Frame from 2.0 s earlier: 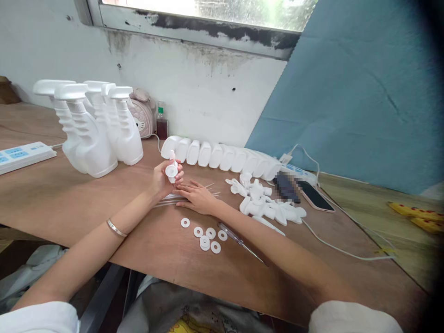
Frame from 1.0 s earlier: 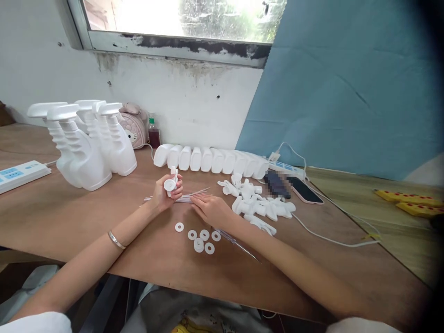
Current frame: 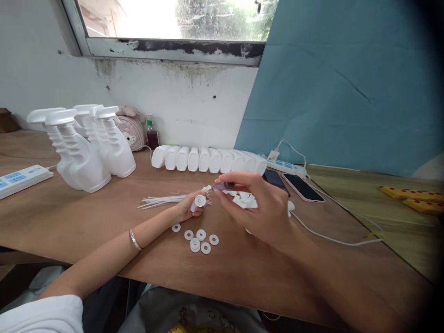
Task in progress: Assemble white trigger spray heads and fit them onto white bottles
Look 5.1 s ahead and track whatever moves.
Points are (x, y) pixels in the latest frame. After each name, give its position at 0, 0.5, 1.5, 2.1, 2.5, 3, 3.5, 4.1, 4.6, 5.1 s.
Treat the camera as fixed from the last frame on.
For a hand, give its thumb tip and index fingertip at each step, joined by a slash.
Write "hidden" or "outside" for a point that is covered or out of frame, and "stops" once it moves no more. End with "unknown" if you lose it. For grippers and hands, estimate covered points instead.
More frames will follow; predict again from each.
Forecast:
white trigger spray head: (201, 199) (200, 199) (200, 196) (201, 196) (199, 195) (201, 196) (203, 201) (207, 210) stops
clear-handled screwdriver: (222, 187) (218, 195) (209, 199) (222, 193) (221, 191) (224, 189) (227, 191) (227, 200) (227, 202) (225, 208)
white ring gasket: (200, 201) (199, 201) (201, 196) (201, 197) (198, 196) (199, 196) (201, 202) (203, 216) stops
left hand: (205, 193)/(207, 199) (205, 193)/(206, 199) (203, 190)/(202, 198) (204, 191)/(202, 200) (203, 191)/(203, 198) (205, 192)/(203, 199) (207, 195)/(204, 204) (215, 206)/(212, 210) (216, 211)/(212, 213) (214, 212)/(214, 213)
right hand: (225, 193)/(221, 184) (218, 194)/(223, 193) (223, 201)/(221, 206) (220, 192)/(221, 196) (219, 192)/(221, 194) (224, 192)/(221, 194) (227, 194)/(225, 197) (229, 204)/(225, 207) (231, 205)/(227, 209) (226, 209)/(229, 215)

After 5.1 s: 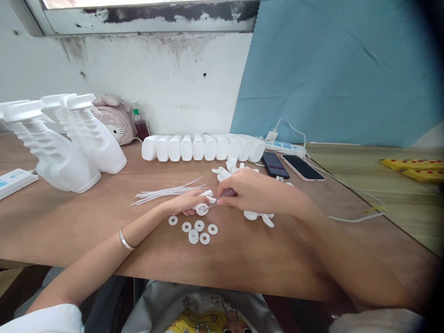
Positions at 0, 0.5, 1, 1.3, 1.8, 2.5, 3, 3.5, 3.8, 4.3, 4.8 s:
white trigger spray head: (204, 203) (204, 204) (204, 204) (204, 201) (211, 198) (219, 202) (221, 194) (227, 191) hidden hidden hidden
clear-handled screwdriver: (222, 197) (222, 198) (223, 206) (227, 202) (311, 111) (263, 156) (282, 158) (221, 195) (201, 208) (194, 220) (191, 224)
white ring gasket: (202, 208) (202, 210) (204, 227) stops
left hand: (211, 202)/(210, 202) (211, 203)/(210, 203) (212, 201)/(211, 205) (211, 198)/(211, 200) (213, 203)/(211, 192) (217, 206)/(209, 198) (220, 198)/(209, 202) (223, 202)/(212, 197) (147, 182)/(141, 178) (127, 174)/(105, 173) (124, 167)/(102, 168)
right hand: (222, 199)/(226, 204) (224, 199)/(221, 205) (228, 207)/(228, 214) (234, 201)/(233, 207) (306, 123)/(286, 116) (269, 159)/(255, 170) (278, 160)/(263, 171) unknown

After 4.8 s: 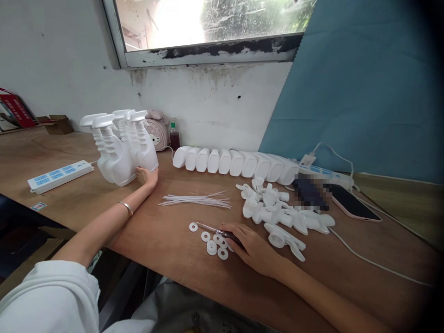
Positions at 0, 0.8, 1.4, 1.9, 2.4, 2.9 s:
white plastic bottle: (145, 151) (152, 148) (170, 125) (274, 154) (267, 150) (284, 164)
white trigger spray head: (139, 117) (143, 114) (177, 61) outside (433, 147) outside
left hand: (157, 170)/(140, 168) (160, 165)/(152, 166) (174, 156)/(163, 152) (220, 177)/(217, 156) (230, 161)/(221, 133) (219, 138)/(228, 138)
right hand: (231, 239)/(221, 230) (239, 218)/(243, 199) (237, 169)/(251, 146) (425, 105)/(383, 127) (374, 119)/(371, 129) (441, 99)/(402, 131)

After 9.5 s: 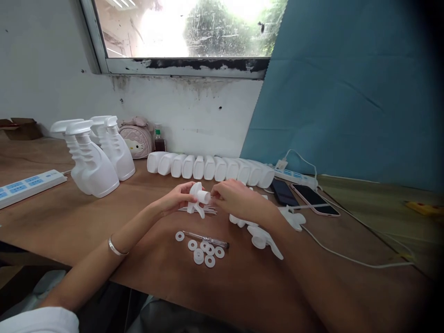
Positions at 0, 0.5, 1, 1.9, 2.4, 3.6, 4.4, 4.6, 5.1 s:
clear-handled screwdriver: (207, 239) (207, 239) (207, 239) (207, 239) (207, 239) (197, 230) (208, 198) (208, 193) (198, 199)
white trigger spray head: (198, 197) (190, 204) (186, 204) (165, 191) (159, 187) (181, 199) (183, 199) (182, 199) (185, 203)
thin white dip tube: (277, 205) (271, 213) (266, 220) (232, 227) (197, 186) (194, 200) hidden hidden hidden
left hand: (200, 201)/(204, 191) (203, 204)/(201, 201) (192, 201)/(195, 204) (163, 179)/(169, 187) (156, 173)/(168, 181) (186, 188)/(188, 194) (188, 189)/(193, 195) (188, 189)/(190, 196) (191, 192)/(190, 199)
right hand: (216, 200)/(222, 208) (201, 211)/(211, 213) (196, 210)/(205, 221) (200, 211)/(211, 227) (211, 171)/(212, 175) (208, 234)/(206, 233) (211, 196)/(213, 198) (213, 192)/(218, 196) (207, 199)/(209, 202)

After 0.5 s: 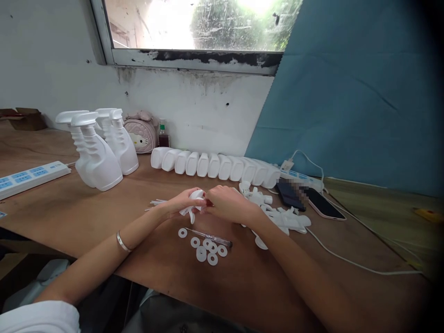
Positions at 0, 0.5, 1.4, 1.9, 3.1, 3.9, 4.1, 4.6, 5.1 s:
clear-handled screwdriver: (210, 237) (210, 237) (210, 237) (210, 237) (201, 228) (215, 196) (215, 191) (204, 196) (207, 198)
white trigger spray head: (194, 202) (191, 201) (170, 187) (164, 183) (184, 196) (186, 196) (186, 196) (188, 200) (189, 204)
thin white dip tube: (277, 214) (273, 221) (240, 227) (202, 184) (198, 197) hidden hidden hidden hidden
left hand: (208, 202)/(205, 198) (198, 199)/(199, 201) (168, 175)/(174, 184) (161, 169)/(173, 178) (190, 185)/(192, 192) (192, 186)/(197, 193) (191, 186)/(194, 193) (194, 189)/(194, 196) (197, 194)/(196, 202)
right hand: (206, 209)/(215, 211) (202, 208)/(210, 220) (209, 210)/(219, 227) (217, 168)/(218, 173) (211, 232)/(209, 231) (217, 195)/(218, 197) (219, 190)/(224, 194) (213, 197)/(215, 200) (209, 194)/(222, 200)

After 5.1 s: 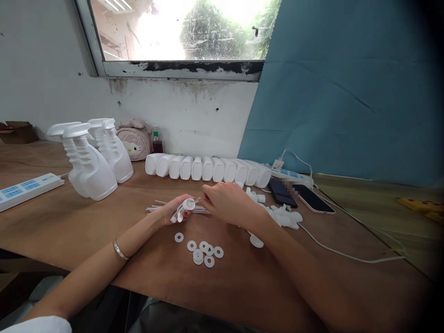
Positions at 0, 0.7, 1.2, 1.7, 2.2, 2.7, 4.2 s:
clear-handled screwdriver: (198, 201) (208, 200) (206, 207) (207, 211) (205, 211) (206, 212) (216, 212)
white trigger spray head: (185, 208) (182, 210) (182, 218) (184, 225) (184, 225) (184, 224) (192, 208)
left hand: (192, 198)/(191, 205) (193, 200)/(190, 208) (195, 211)/(194, 216) (198, 220)/(195, 223) (197, 219)/(195, 223) (197, 219)/(196, 223) (201, 202)/(193, 205)
right hand: (202, 197)/(214, 202) (206, 205)/(214, 202) (207, 211)/(215, 209) (207, 217)/(211, 213) (207, 217)/(211, 212) (209, 213)/(210, 212) (205, 213)/(197, 216)

